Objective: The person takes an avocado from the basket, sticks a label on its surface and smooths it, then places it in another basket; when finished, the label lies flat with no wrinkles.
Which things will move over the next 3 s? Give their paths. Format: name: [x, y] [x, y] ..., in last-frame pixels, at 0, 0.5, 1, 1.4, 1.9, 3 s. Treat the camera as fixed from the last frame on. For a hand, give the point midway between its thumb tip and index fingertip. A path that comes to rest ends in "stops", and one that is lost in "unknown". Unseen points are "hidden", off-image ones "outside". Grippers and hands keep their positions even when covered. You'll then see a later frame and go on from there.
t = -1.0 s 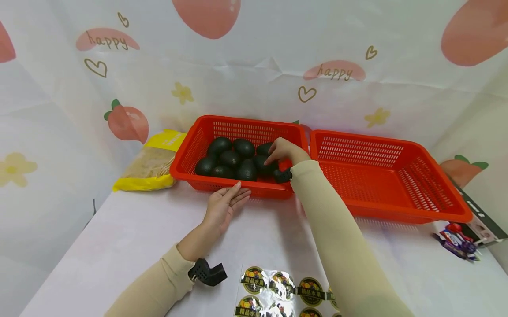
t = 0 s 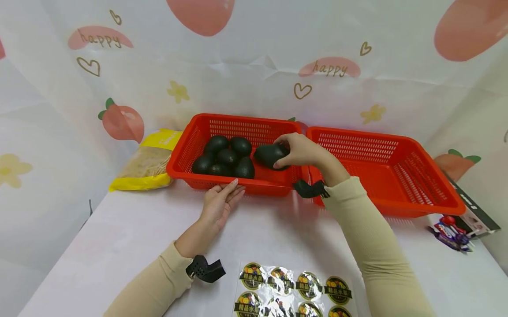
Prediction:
dark green avocado: [271, 156] [284, 207] [278, 224] stops
round black and gold label: [252, 276] [252, 276] [252, 276] [252, 276] [257, 272] [284, 234]
left hand: [232, 180] [232, 181] [252, 237] [251, 283] [255, 274] [255, 271]
right hand: [272, 157] [284, 209] [279, 225] [271, 237] [260, 275] [284, 231]

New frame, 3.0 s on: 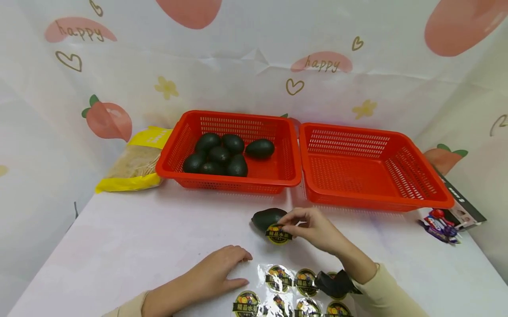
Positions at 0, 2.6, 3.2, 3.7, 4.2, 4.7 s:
dark green avocado: [271, 221] [329, 173] [334, 170] [330, 185] stops
round black and gold label: [279, 233] [336, 169] [344, 167] [337, 185] stops
left hand: [249, 271] [331, 174] [340, 170] [332, 182] [331, 174] [268, 204]

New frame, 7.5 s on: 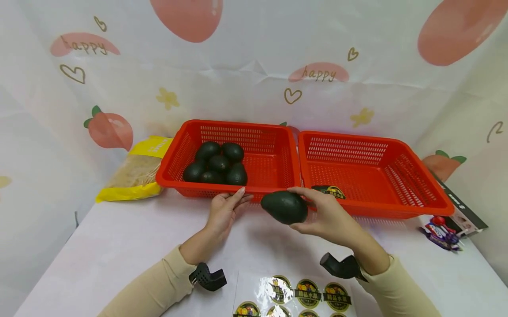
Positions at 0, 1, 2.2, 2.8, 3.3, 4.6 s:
dark green avocado: [284, 207] [274, 233] stops
round black and gold label: [279, 289] [279, 289] [268, 275] [267, 274] [266, 277] [279, 228]
glossy label backing sheet: [293, 304] [293, 304] [283, 293] stops
left hand: [241, 190] outside [266, 281] [264, 281] [263, 283] [276, 229]
right hand: [286, 210] [275, 237] [269, 277] [268, 276] [267, 279] [277, 224]

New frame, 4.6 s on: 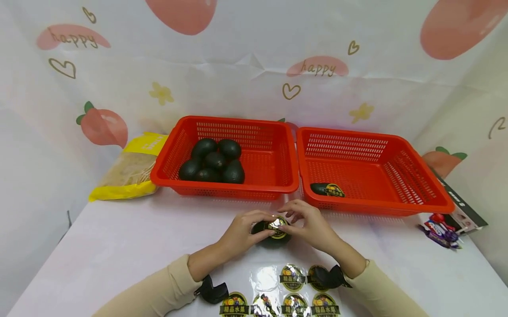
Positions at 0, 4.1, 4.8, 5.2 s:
dark green avocado: [271, 233] [322, 175] stops
round black and gold label: [277, 227] [328, 173] stops
left hand: [273, 229] [324, 169] [267, 211] [233, 188]
right hand: [275, 224] [391, 211] [322, 230] [295, 201]

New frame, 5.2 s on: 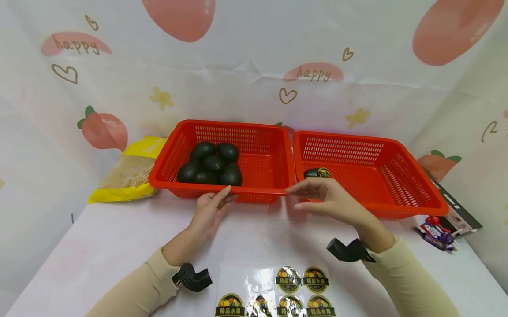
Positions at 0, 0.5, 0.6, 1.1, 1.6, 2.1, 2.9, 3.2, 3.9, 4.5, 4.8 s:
dark green avocado: [230, 175] [230, 175] [230, 175] [228, 175] [236, 165] [257, 187] [272, 230] stops
round black and gold label: [288, 279] [288, 279] [288, 279] [288, 279] [288, 279] [288, 279] [288, 279] [288, 279] [272, 274] stops
glossy label backing sheet: [275, 293] [275, 293] [275, 293] [275, 293] [275, 293] [275, 293] [275, 293] [274, 294] [262, 292] stops
left hand: [230, 190] [225, 189] [225, 189] [225, 190] [225, 190] [226, 189] [237, 207] [267, 302] [266, 285] [271, 281] [271, 282]
right hand: [290, 201] [237, 156] [232, 162] [225, 178] [231, 165] [253, 190] [267, 233] [271, 230] [270, 279] stops

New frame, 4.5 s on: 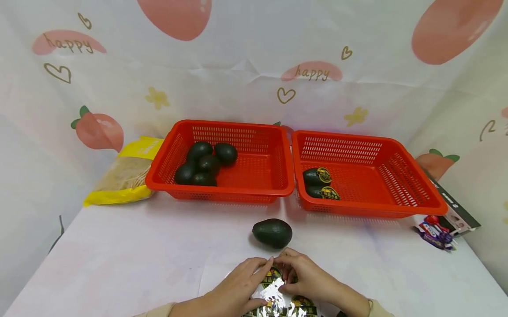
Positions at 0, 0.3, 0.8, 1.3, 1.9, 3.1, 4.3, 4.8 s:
dark green avocado: [272, 233] [272, 233] [272, 233] [272, 233] [273, 234] [270, 233] [289, 220] [326, 149]
round black and gold label: [272, 278] [272, 278] [276, 279] [279, 251] [279, 229] [275, 227] [293, 216] [330, 144]
left hand: [271, 283] [270, 285] [266, 293] [269, 249] [269, 227] [272, 226] [294, 220] [330, 152]
right hand: [271, 281] [270, 281] [277, 272] [282, 243] [286, 231] [275, 225] [385, 206] unknown

